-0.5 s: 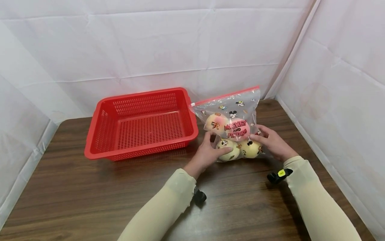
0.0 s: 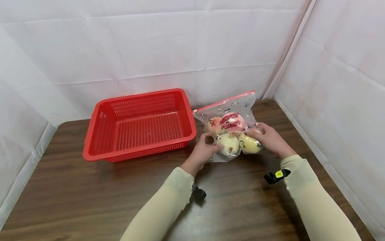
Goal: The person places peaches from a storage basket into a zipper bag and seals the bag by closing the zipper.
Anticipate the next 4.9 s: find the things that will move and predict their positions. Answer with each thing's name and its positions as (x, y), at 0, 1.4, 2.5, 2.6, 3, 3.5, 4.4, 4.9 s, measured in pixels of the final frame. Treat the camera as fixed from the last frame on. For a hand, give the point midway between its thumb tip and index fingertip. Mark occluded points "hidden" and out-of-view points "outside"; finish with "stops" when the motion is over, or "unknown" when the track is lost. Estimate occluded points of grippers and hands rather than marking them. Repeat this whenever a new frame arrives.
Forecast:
clear Mickey zipper bag of peaches: (231, 127) (228, 129) (230, 133) (230, 134) (229, 135) (229, 136) (231, 131) (234, 132)
left hand: (214, 138) (211, 141) (214, 135) (213, 136) (213, 135) (210, 133) (205, 138) (203, 139)
right hand: (243, 128) (233, 121) (241, 128) (242, 127) (238, 119) (236, 122) (252, 124) (255, 123)

